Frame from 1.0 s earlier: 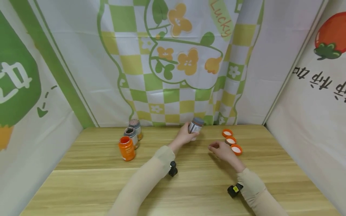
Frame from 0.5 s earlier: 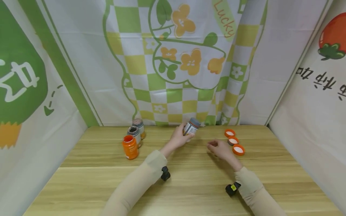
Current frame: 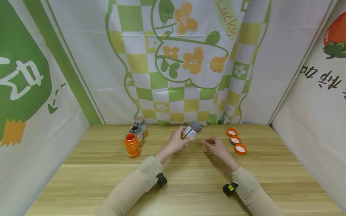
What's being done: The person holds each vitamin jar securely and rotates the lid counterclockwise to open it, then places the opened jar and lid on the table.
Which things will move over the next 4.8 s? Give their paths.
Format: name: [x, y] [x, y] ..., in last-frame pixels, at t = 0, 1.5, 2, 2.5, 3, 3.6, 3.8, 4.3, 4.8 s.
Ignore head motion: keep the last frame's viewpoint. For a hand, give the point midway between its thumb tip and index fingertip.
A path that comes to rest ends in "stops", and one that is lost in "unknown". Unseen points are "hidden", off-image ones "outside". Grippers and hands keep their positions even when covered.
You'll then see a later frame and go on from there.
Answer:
gray vitamin jar: [190, 133] [189, 150] [191, 151] [191, 152] [192, 153] [190, 153] [190, 154] [188, 154] [186, 155]
gray and orange lid: [196, 126] [199, 145] [200, 146] [200, 147] [202, 147] [202, 147] [202, 148] [200, 147] [198, 149]
left hand: [186, 133] [187, 149] [188, 151] [187, 153] [189, 154] [189, 155] [188, 155] [187, 156] [184, 157]
right hand: [199, 141] [190, 138] [190, 139] [190, 140] [191, 141] [191, 141] [191, 141] [191, 143] [189, 147]

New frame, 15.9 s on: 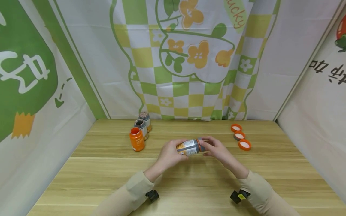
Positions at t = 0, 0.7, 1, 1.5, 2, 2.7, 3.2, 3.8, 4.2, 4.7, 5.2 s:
gray vitamin jar: [187, 148] [187, 149] [187, 149] [187, 149] [187, 149] [186, 149] [185, 149] [182, 148] [179, 148] [176, 147] [173, 147]
left hand: [184, 148] [184, 149] [184, 150] [184, 150] [183, 150] [183, 151] [182, 151] [178, 149] [176, 149] [174, 148] [171, 148]

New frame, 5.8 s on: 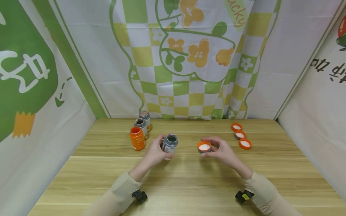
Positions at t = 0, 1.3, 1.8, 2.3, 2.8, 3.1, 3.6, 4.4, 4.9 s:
gray vitamin jar: [169, 146] [158, 147] [153, 148] [148, 149] [143, 150] [141, 150] [139, 150] [135, 151] [134, 151]
gray and orange lid: [204, 148] [214, 149] [222, 150] [229, 150] [233, 151] [236, 152] [241, 152] [248, 153] [250, 154]
left hand: [168, 146] [156, 146] [151, 146] [146, 148] [141, 149] [139, 149] [137, 150] [132, 151] [131, 151]
right hand: [196, 146] [206, 148] [214, 147] [221, 147] [224, 149] [227, 150] [232, 151] [239, 151] [242, 152]

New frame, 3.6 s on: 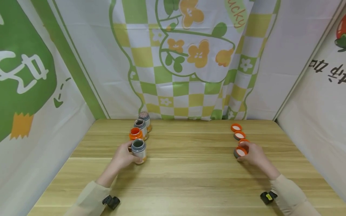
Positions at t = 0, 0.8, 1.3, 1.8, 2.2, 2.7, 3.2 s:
gray and orange lid: [241, 153] [247, 153] stops
left hand: [137, 150] [132, 152] [131, 152] stops
right hand: [232, 151] [239, 152] [242, 152] stops

